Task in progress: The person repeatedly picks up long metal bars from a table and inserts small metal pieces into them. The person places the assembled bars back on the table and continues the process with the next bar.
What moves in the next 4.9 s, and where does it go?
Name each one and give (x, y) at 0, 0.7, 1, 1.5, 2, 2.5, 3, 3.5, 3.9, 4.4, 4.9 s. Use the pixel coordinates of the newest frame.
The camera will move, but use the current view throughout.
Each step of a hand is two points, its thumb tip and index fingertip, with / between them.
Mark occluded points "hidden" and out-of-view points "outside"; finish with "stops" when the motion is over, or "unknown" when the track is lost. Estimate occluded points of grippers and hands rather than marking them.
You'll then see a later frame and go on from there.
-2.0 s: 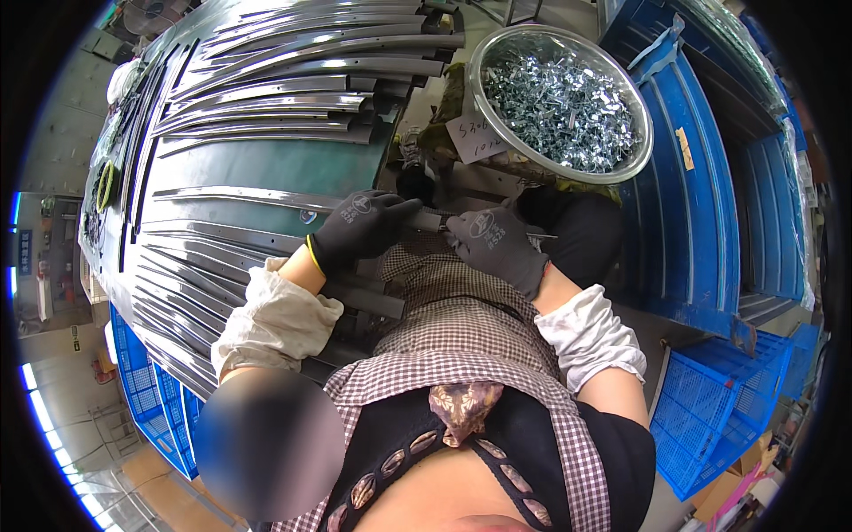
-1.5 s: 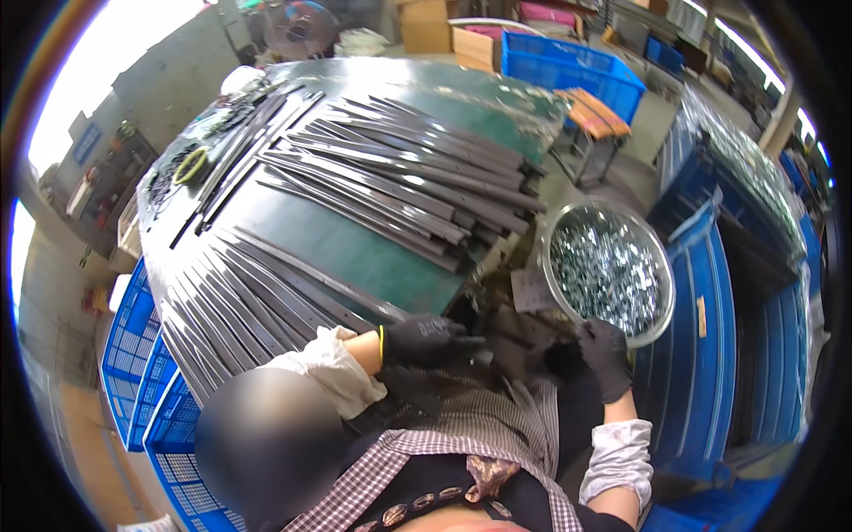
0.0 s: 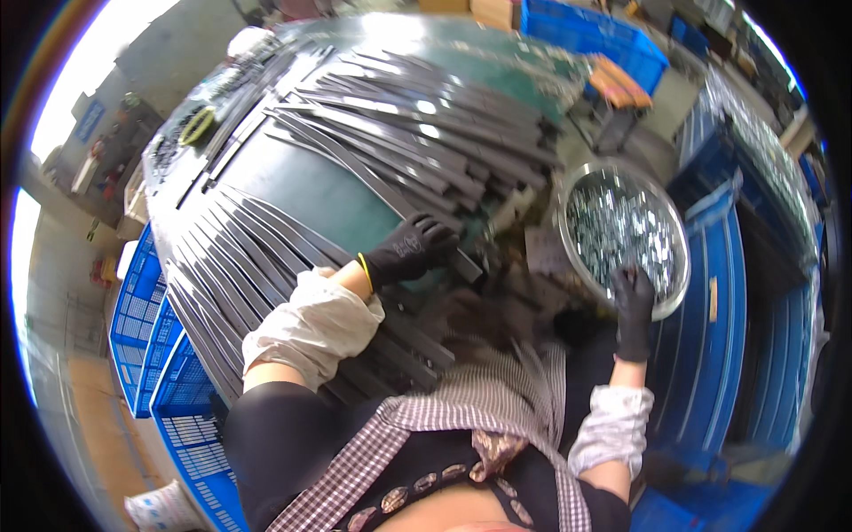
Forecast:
long dark metal bar: (366, 174) (389, 227) (389, 227) (389, 227) (387, 234) (384, 233) (383, 231) (342, 225) (265, 250) (281, 256) (279, 254)
thin metal insertion tool: hidden (511, 318) (505, 335) (502, 317) (506, 308) (512, 303) (508, 314) hidden hidden hidden hidden
small silver metal clip: hidden hidden (481, 331) (496, 303) (495, 299) (500, 292) hidden hidden hidden hidden hidden
left hand: (440, 261)/(457, 242) (464, 311)/(479, 295) (476, 340)/(486, 328) (465, 339)/(493, 327) (464, 303)/(483, 284) (464, 300)/(484, 282) (466, 302)/(486, 281) (473, 311)/(503, 297) (433, 335)/(446, 311) (427, 337)/(438, 315) (428, 340)/(425, 328)
right hand: (615, 270)/(619, 274) (511, 339)/(515, 335) (482, 348)/(488, 331) (482, 345)/(482, 325) (493, 320)/(499, 299) (510, 312)/(515, 308) (507, 319)/(514, 318) (577, 331)/(581, 327) (597, 321)/(604, 322) stops

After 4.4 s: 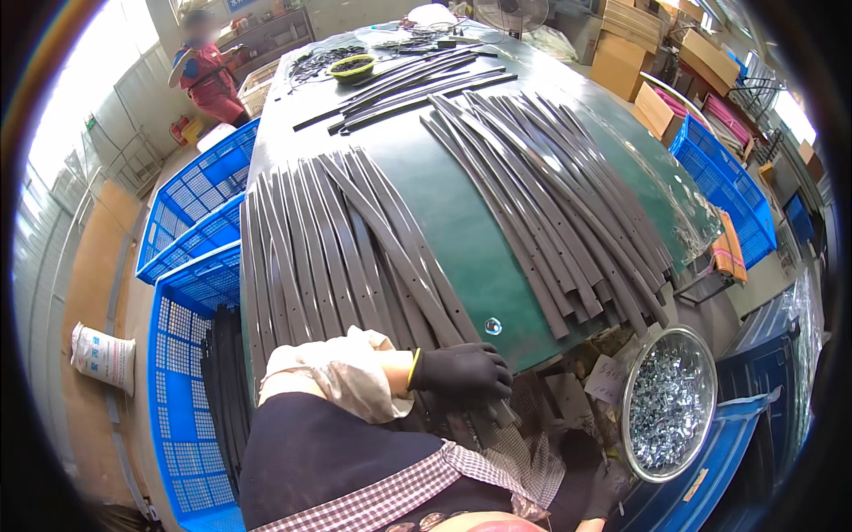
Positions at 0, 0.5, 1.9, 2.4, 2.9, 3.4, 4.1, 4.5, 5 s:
long dark metal bar: (506, 223) (506, 223) (506, 223) (506, 223) (506, 221) (487, 219) (501, 241) (503, 273) (500, 275)
long dark metal bar: (518, 218) (518, 218) (518, 218) (518, 218) (521, 218) (505, 224) (522, 252) (539, 279) (539, 279)
left hand: (483, 406)/(504, 394) (483, 409)/(486, 397) (485, 394)/(479, 384) (507, 340)/(524, 325) (529, 294)/(557, 271) (523, 307)/(537, 293) (527, 335)/(540, 322) (526, 366)/(544, 358) (532, 342)/(553, 339)
right hand: (605, 463)/(608, 467) (603, 462)/(608, 467) (653, 440)/(660, 434) (655, 428)/(659, 427) (672, 425)/(673, 426) (663, 413)/(667, 411) (663, 415)/(667, 410) (668, 417)/(669, 416) (676, 420)/(668, 424)

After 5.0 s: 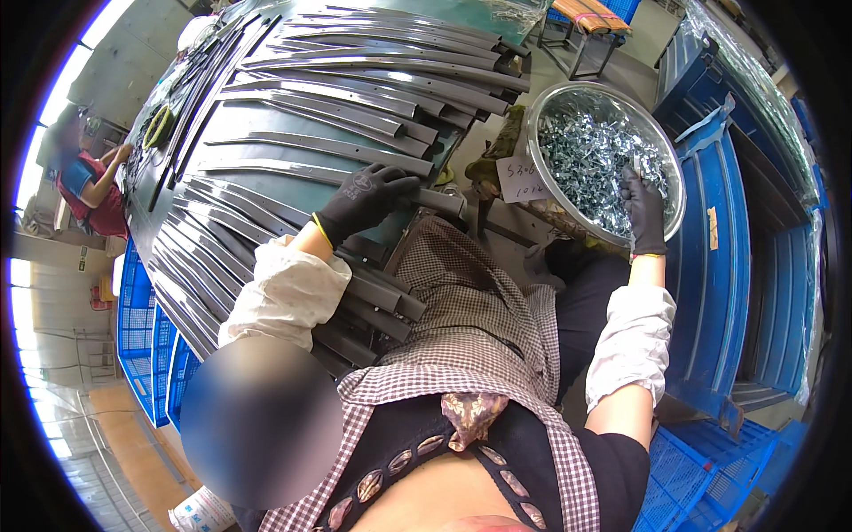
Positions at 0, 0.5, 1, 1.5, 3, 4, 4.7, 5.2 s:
long dark metal bar: (319, 174) (320, 183) (323, 182) (323, 182) (330, 193) (327, 197) (238, 253) (218, 259)
long dark metal bar: (326, 146) (326, 146) (326, 146) (326, 146) (326, 146) (326, 146) (326, 146) (305, 142)
thin metal insertion tool: hidden (579, 231) (480, 266) (468, 267) (477, 253) (480, 261) hidden hidden
left hand: (403, 201)/(418, 183) (396, 218)/(410, 199) (439, 302)/(451, 280) (423, 277)/(445, 244) (424, 253)/(444, 223) (430, 257)/(448, 230) (400, 309)/(418, 293) (385, 181)/(391, 145)
right hand: (626, 168)/(621, 178) (564, 225)/(563, 206) (452, 295)/(456, 290) (444, 298)/(454, 272) (474, 259)/(483, 259) (481, 268)/(485, 261) (605, 207)/(617, 182) (619, 196)/(623, 196)

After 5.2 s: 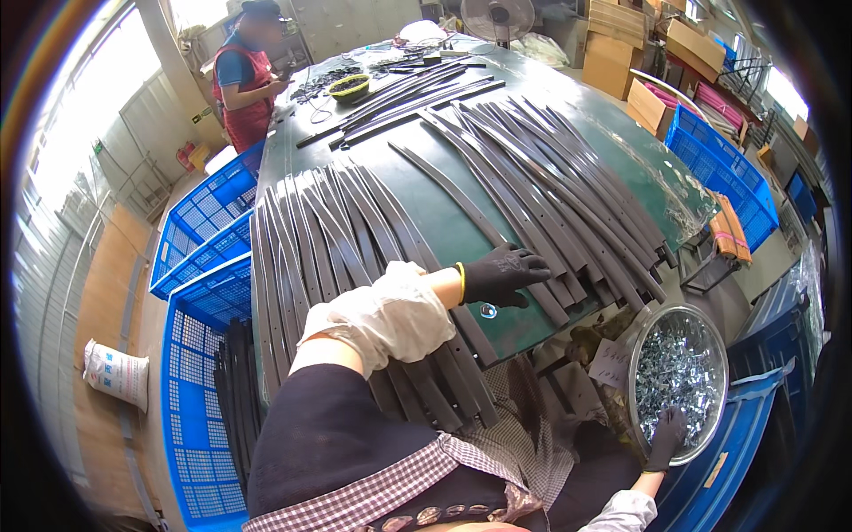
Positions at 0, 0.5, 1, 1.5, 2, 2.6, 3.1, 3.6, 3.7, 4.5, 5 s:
long dark metal bar: (479, 219) (481, 241) (474, 250) (478, 266) (499, 292) (497, 291) (491, 294) (490, 293) (488, 290) (457, 266) (385, 280)
thin metal insertion tool: hidden hidden hidden hidden (551, 418) (569, 404) (558, 395) (559, 415) (558, 415) hidden hidden
small silver metal clip: hidden hidden hidden hidden (522, 427) (567, 394) (555, 386) hidden hidden hidden hidden
left hand: (524, 303)/(548, 280) (520, 318)/(535, 308) (532, 350)/(549, 335) (531, 358)/(548, 350) (501, 424)/(526, 414) (529, 376)/(562, 359) (523, 386)/(551, 377) (527, 383)/(557, 375) (526, 382)/(555, 375) (520, 381)/(556, 380) (467, 413)/(484, 404)
right hand: (665, 412)/(667, 414) (668, 408)/(669, 411) (677, 405)/(677, 406) (623, 411)/(622, 406) (531, 422)/(525, 409) (546, 413)/(563, 396) (543, 403)/(545, 397) (559, 422)/(561, 421) (559, 421)/(560, 420) (570, 431)/(577, 425) (654, 415)/(669, 403)

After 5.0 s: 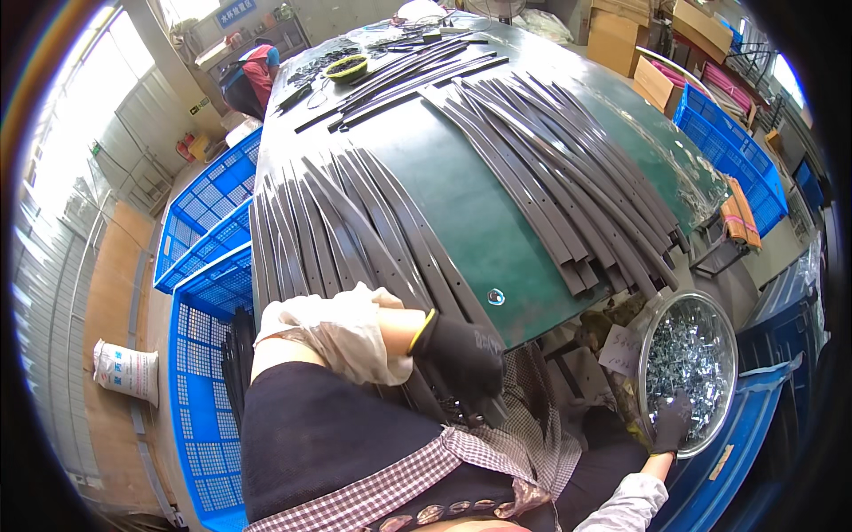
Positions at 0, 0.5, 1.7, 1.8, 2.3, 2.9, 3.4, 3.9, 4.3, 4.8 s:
long dark metal bar: (386, 266) (378, 247) hidden hidden hidden hidden hidden hidden hidden hidden
long dark metal bar: (513, 190) (498, 191) (517, 284) (517, 284) (517, 284) (494, 272) (485, 268) (478, 268) (451, 230) (432, 237)
thin metal insertion tool: hidden hidden (562, 425) (563, 424) (561, 404) (573, 375) (569, 401) (578, 405) hidden hidden
small silver metal clip: hidden hidden (550, 390) (549, 390) (561, 389) (572, 369) hidden hidden hidden hidden
left hand: (473, 405)/(491, 396) (536, 272)/(551, 248) (527, 407)/(542, 393) (528, 407)/(541, 393) (531, 391)/(559, 385) (534, 366)/(564, 358) (536, 364)/(568, 359) (538, 366)/(565, 361) (516, 324)/(530, 313) (538, 255)/(555, 226)
right hand: (663, 404)/(678, 392) (663, 399)/(669, 398) (536, 424)/(544, 412) (537, 423)/(545, 411) (538, 410)/(548, 392) (562, 386)/(562, 381) (568, 410)/(570, 407) (581, 412)/(586, 408) (659, 413)/(680, 398) (673, 404)/(676, 406)

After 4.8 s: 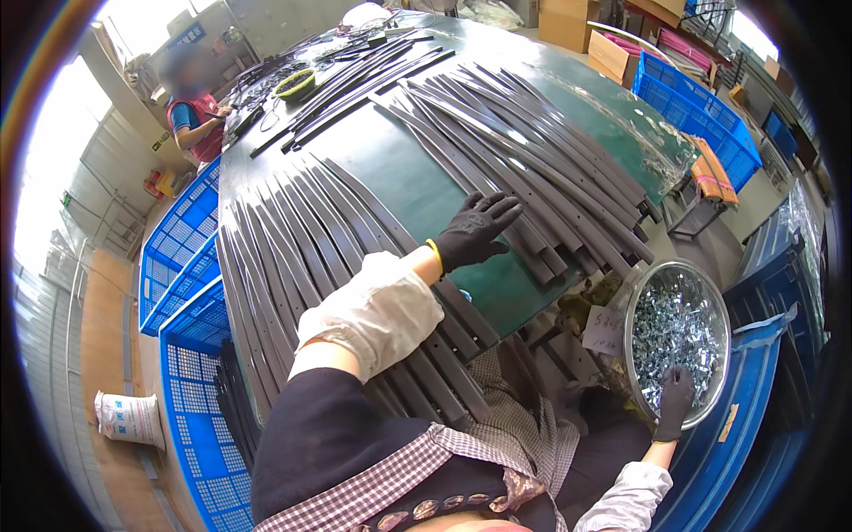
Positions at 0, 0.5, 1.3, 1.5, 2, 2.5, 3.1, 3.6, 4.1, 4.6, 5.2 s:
long dark metal bar: (463, 184) (470, 227) (487, 264) (487, 264) (468, 245) (468, 248) (479, 261) (487, 269) (486, 269) (447, 255) (371, 292)
thin metal insertion tool: hidden hidden (559, 386) (545, 389) (568, 368) (570, 359) (570, 376) (563, 375) (556, 365) hidden hidden
small silver metal clip: hidden hidden (525, 395) (543, 374) (561, 356) (563, 349) (562, 364) hidden hidden hidden hidden
left hand: (504, 247)/(516, 216) (514, 313)/(534, 297) (515, 388)/(545, 384) (512, 381)/(543, 378) (523, 337)/(542, 323) (523, 350)/(544, 341) (525, 336)/(547, 327) (523, 341)/(547, 325) (520, 343)/(545, 328) (518, 352)/(555, 343) (450, 380)/(481, 368)
right hand: (668, 374)/(671, 376) (680, 369)/(680, 366) (534, 395)/(534, 379) (518, 403)/(527, 374) (549, 383)/(564, 362) (552, 371)/(555, 365) (570, 387)/(575, 379) (563, 384)/(567, 378) (552, 373)/(559, 374) (643, 376)/(655, 368) (656, 370)/(662, 370)

